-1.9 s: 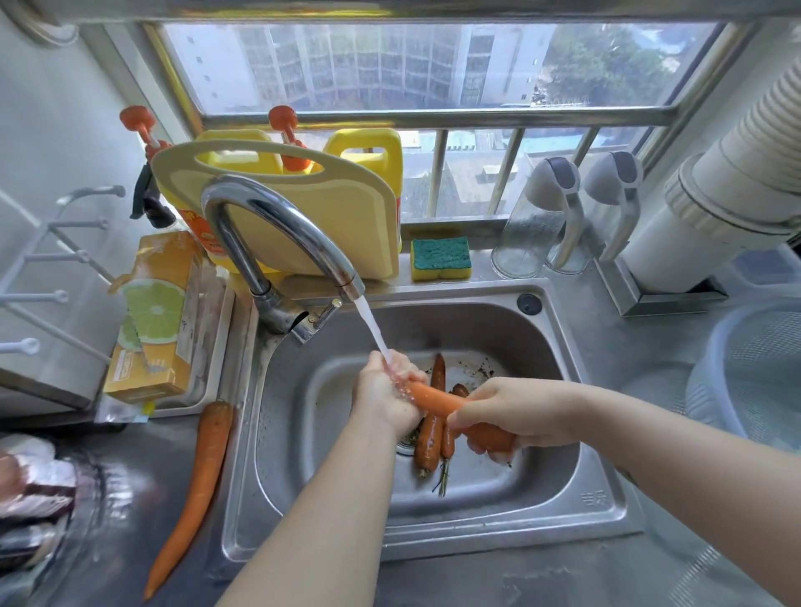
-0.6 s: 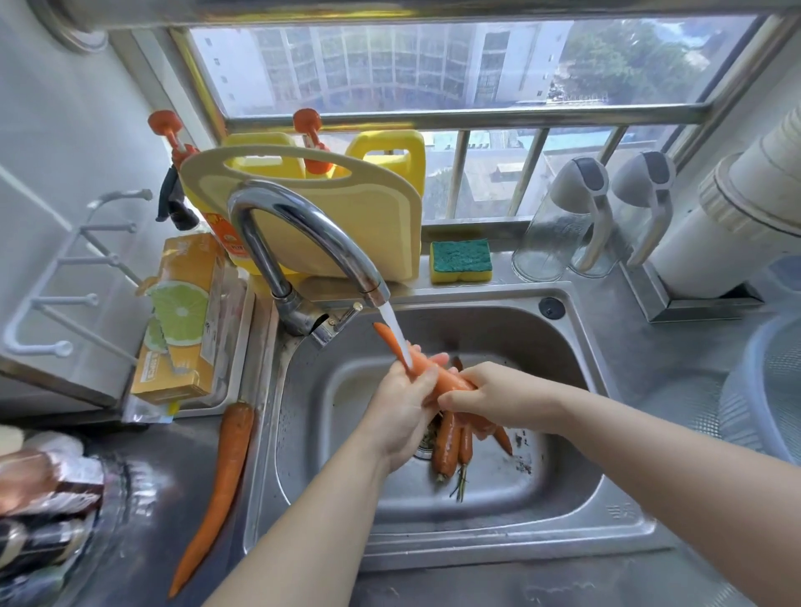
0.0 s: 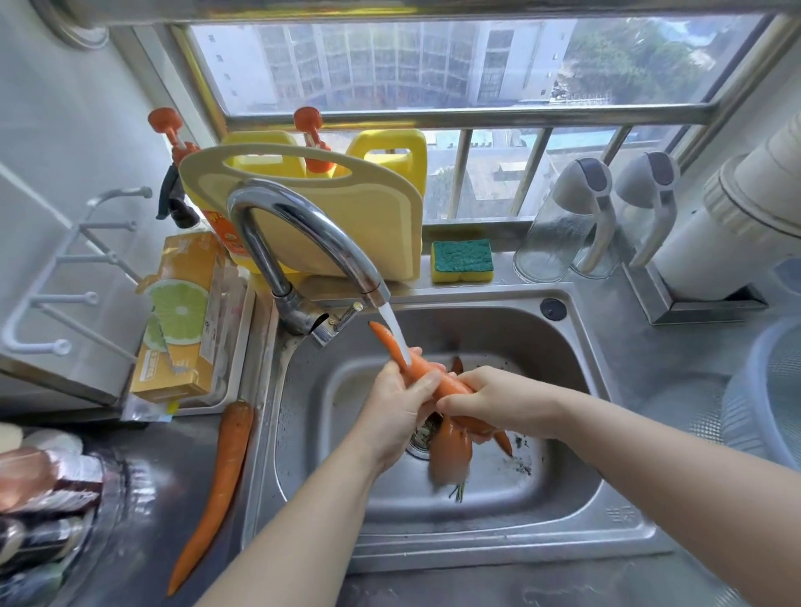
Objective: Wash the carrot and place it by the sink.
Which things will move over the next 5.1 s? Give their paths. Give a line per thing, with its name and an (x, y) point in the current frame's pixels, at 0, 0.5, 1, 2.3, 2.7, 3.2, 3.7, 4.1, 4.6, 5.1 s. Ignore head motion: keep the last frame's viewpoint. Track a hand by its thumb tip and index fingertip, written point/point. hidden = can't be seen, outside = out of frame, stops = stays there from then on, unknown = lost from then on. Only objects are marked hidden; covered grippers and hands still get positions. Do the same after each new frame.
long slender carrot: (429, 377) (419, 381) (444, 390) (428, 382) (404, 400) (381, 414) (371, 409) (370, 402) (369, 401) (380, 411)
left hand: (436, 369)/(421, 345) (427, 381)/(412, 359) (411, 357)/(398, 349) (374, 374)/(396, 383) (404, 383)/(416, 388) (418, 409)/(388, 445) (395, 410)/(378, 429) (394, 399)/(377, 416) (396, 401)/(377, 412) (394, 365)/(390, 426)
right hand: (434, 404)/(446, 417) (424, 410)/(441, 422) (465, 404)/(469, 394) (456, 357)/(471, 348) (427, 349)/(426, 372) (383, 378)/(380, 382) (394, 369)/(372, 364) (391, 371)/(375, 357) (394, 373)/(377, 358) (404, 336)/(376, 354)

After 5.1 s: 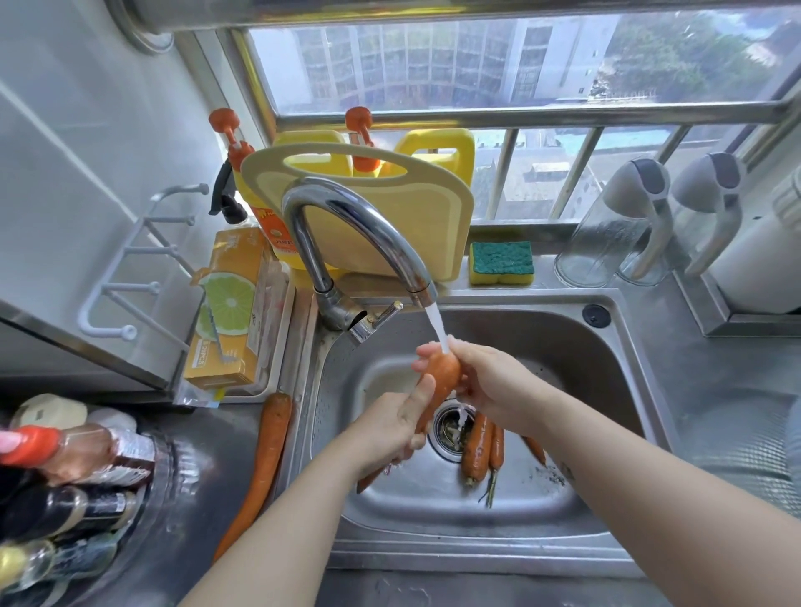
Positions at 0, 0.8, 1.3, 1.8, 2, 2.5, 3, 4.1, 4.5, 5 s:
long slender carrot: (419, 411) (459, 375) (475, 375) (411, 401) (412, 408) (232, 471) (205, 483) (217, 477) stops
large thick carrot: (479, 436) (479, 436) (479, 436) (479, 436) (479, 436) (479, 436) (479, 436) (490, 386) (456, 392) (431, 403)
left hand: (435, 365)/(429, 426) (445, 387)/(454, 362) (442, 357)/(462, 382) (428, 400)/(422, 367) (423, 409)/(422, 370) (261, 449)/(251, 423) (260, 459)/(216, 429) (439, 424)/(441, 400) (470, 403)/(461, 386) (469, 398)/(444, 424)
right hand: (445, 337)/(416, 354) (514, 303)/(502, 326) (504, 318)/(510, 329) (418, 356)/(414, 356) (455, 350)/(447, 364) (394, 428)/(398, 426) (405, 431)/(408, 434) (495, 390)/(497, 362) (466, 362)/(464, 357) (450, 359)/(455, 362)

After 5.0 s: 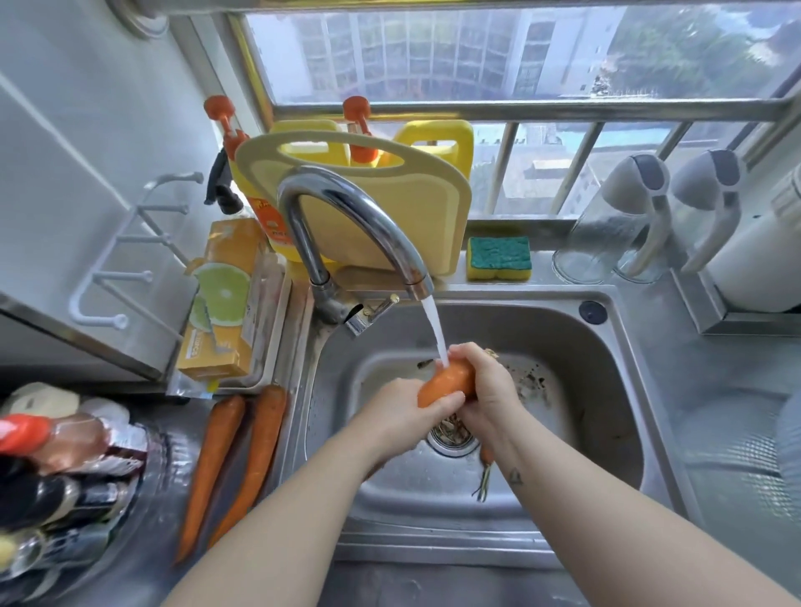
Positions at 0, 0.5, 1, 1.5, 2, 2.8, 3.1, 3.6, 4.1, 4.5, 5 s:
large thick carrot: (425, 397) (411, 408) (464, 389) (478, 384) (481, 384) (488, 416) (487, 415) (480, 417) (472, 378) (472, 397) (475, 387)
left hand: (463, 392)/(438, 417) (451, 380)/(435, 411) (469, 392)/(444, 412) (488, 400)/(473, 379) (442, 363)/(446, 349) (445, 351)/(452, 347) (407, 338)/(442, 344) (403, 330)/(425, 343) (441, 331)/(448, 334) (417, 363)/(417, 364) (411, 339)/(426, 345)
right hand: (445, 353)/(451, 356) (449, 338)/(451, 351) (520, 333)/(516, 344) (473, 408)/(504, 392) (481, 402)/(481, 376) (481, 432)/(490, 422) (470, 419)/(487, 425) (476, 456)/(475, 415) (495, 363)/(487, 398) (475, 415)/(482, 388) (494, 375)/(493, 404)

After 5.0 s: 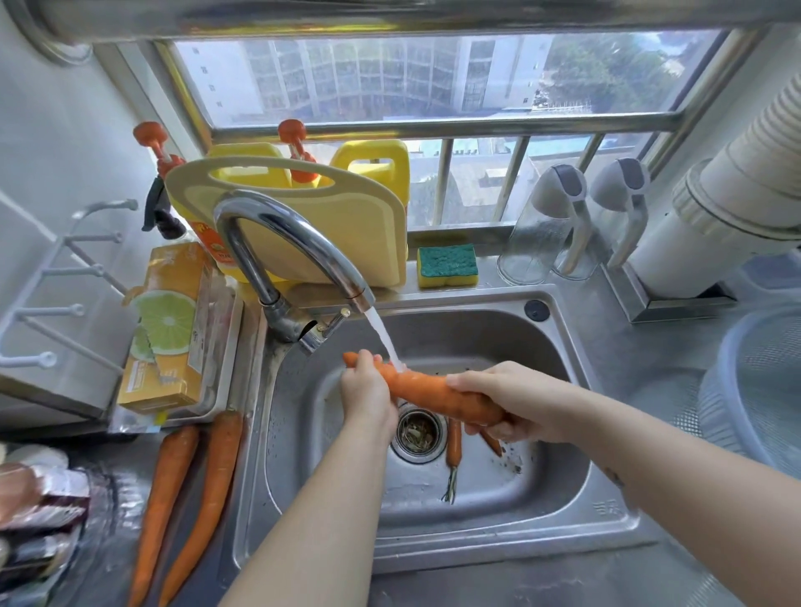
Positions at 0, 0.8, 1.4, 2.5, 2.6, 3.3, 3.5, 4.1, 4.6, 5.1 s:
large thick carrot: (432, 392) (422, 378) (386, 408) (397, 412) (388, 406) (381, 437) (390, 442) (382, 442) (370, 441) (375, 432)
left hand: (366, 351)/(381, 356) (424, 390)/(417, 362) (410, 418)/(395, 418) (411, 420)/(392, 383) (410, 406)/(385, 389) (386, 367)/(426, 412) (407, 371)/(430, 405) (384, 369)/(417, 410) (397, 377)/(392, 385) (378, 336)/(417, 387)
right hand: (443, 378)/(446, 407) (448, 318)/(463, 339) (381, 399)/(424, 347) (406, 344)/(401, 367) (399, 349)/(392, 364) (384, 360)/(391, 341) (395, 354)/(406, 341) (393, 357)/(400, 347) (394, 329)/(376, 347) (374, 333)/(384, 312)

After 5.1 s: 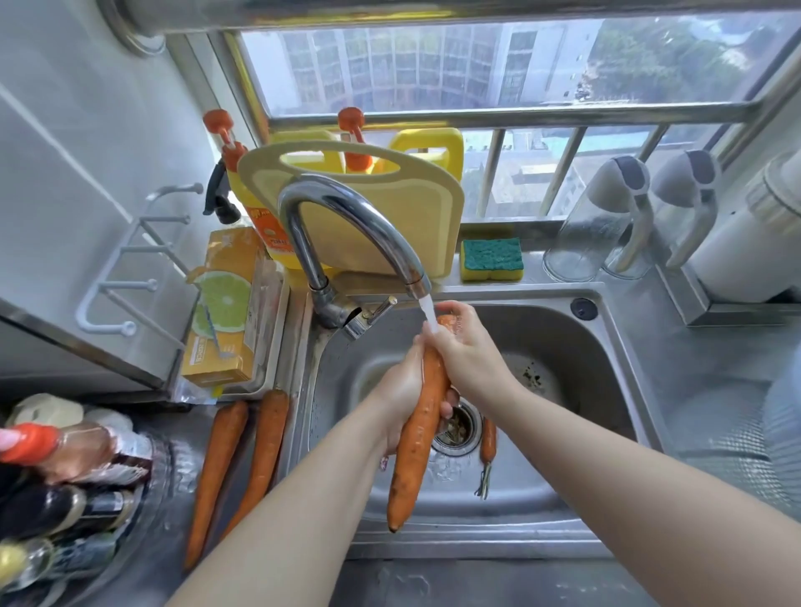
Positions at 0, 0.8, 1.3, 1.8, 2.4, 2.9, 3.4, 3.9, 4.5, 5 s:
large thick carrot: (421, 419) (429, 418) (423, 407) (420, 370) (402, 389) (271, 412) (235, 458) (214, 479) (224, 473) (224, 473)
short tapered carrot: (520, 431) (520, 431) (520, 431) (520, 431) (520, 431) hidden hidden hidden (512, 406) (465, 407)
left hand: (426, 324)/(465, 377) (434, 337)/(468, 389) (460, 380)/(450, 381) (440, 375)/(435, 356) (423, 405)/(414, 365) (310, 404)/(286, 372) (262, 433)/(224, 420) (314, 433)/(299, 395) (438, 425)/(440, 410) (434, 379)/(448, 377)
right hand: (422, 321)/(432, 302) (427, 334)/(440, 321) (446, 318)/(427, 326) (428, 317)/(407, 318) (445, 361)/(436, 362) (398, 390)/(390, 391) (396, 404)/(391, 407) (424, 404)/(419, 408) (521, 409)/(524, 405) (459, 413)/(446, 416)

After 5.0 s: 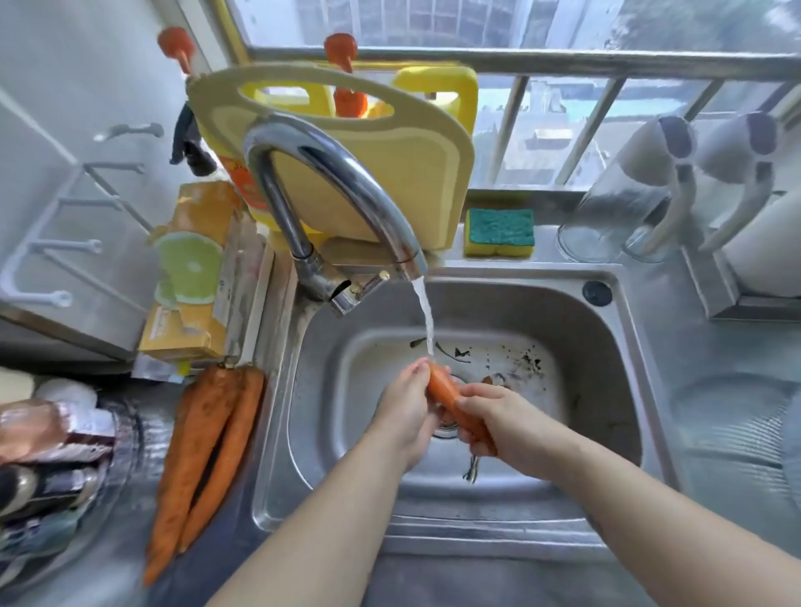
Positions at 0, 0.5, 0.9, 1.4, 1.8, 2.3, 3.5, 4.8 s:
short tapered carrot: (458, 407) (452, 365) (426, 358) (436, 351) (452, 354) (456, 363) (443, 347) (419, 370)
left hand: (427, 364)/(442, 363) (427, 318)/(445, 317) (400, 308)/(413, 316) (423, 319)/(429, 306) (412, 292)/(435, 303) (416, 305)/(434, 315) (406, 296)/(413, 300) (417, 359)/(424, 396)
right hand: (452, 403)/(437, 406) (442, 318)/(445, 379) (422, 367)/(419, 329) (438, 314)/(435, 375) (434, 352)/(448, 364) (433, 359)/(448, 383) (432, 359)/(436, 354) (431, 295)/(417, 329)

